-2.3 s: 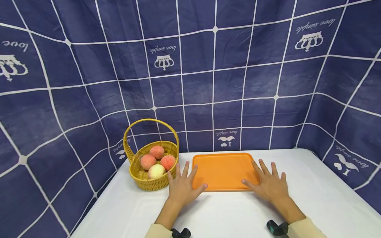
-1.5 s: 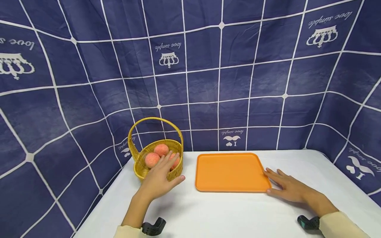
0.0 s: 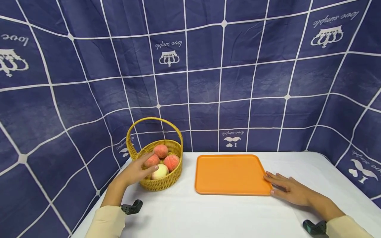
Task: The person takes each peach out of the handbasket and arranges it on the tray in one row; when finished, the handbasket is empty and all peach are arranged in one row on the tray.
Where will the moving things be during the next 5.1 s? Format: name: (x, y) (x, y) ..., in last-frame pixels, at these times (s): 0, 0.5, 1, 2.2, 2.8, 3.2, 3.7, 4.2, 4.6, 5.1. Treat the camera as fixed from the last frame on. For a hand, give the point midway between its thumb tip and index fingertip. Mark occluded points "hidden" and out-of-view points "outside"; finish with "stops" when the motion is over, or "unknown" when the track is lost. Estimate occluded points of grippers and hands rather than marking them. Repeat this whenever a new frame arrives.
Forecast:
pale yellow and pink peach: (160, 172) (160, 172) (159, 173) (154, 163) (166, 155) (179, 152) (196, 150) (202, 154) (202, 157) (202, 159)
left hand: (152, 161) (152, 163) (157, 172) (153, 165) (165, 157) (179, 154) (195, 152) (202, 156) (202, 159) (202, 160)

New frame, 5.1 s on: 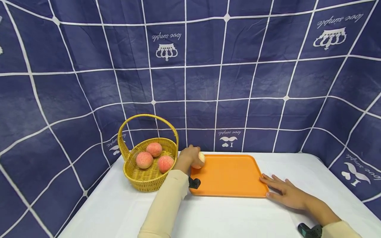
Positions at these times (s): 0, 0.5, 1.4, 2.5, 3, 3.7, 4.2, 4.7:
left hand: (199, 160) (199, 159) (198, 159) (199, 155) (182, 149) (161, 162) (163, 164) (163, 165)

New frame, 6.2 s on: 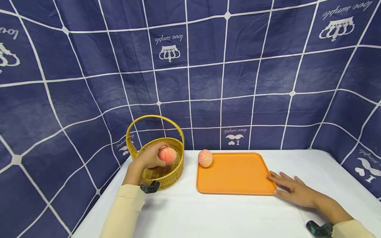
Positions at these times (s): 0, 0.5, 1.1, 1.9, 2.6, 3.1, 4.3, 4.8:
pink peach: (167, 155) (176, 153) (200, 150) (218, 152) (220, 157) stops
left hand: (164, 158) (176, 156) (199, 152) (217, 153) (220, 160) (223, 161) (223, 163) (222, 147)

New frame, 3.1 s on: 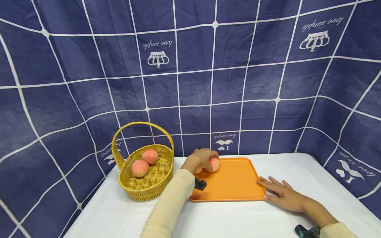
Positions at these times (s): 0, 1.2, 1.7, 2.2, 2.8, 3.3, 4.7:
left hand: (213, 167) (213, 169) (212, 152) (167, 143) (139, 161) (139, 166) (139, 165)

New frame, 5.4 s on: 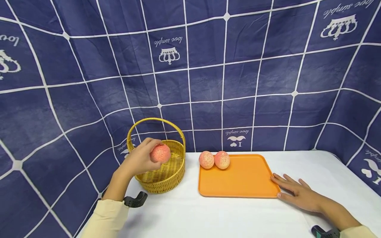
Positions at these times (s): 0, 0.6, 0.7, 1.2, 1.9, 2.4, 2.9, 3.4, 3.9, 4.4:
pink peach: (160, 154) (200, 140) (208, 139) (234, 147) (236, 149) (238, 153) (240, 158) stops
left hand: (159, 156) (201, 142) (209, 142) (235, 149) (239, 151) (240, 155) (241, 159) (242, 161) (244, 160) (239, 150)

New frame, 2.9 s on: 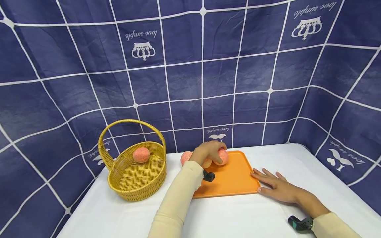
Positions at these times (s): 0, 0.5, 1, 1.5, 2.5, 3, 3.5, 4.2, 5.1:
left hand: (223, 158) (224, 159) (225, 158) (220, 149) (138, 150) (133, 153) (140, 155) (141, 154) (135, 155)

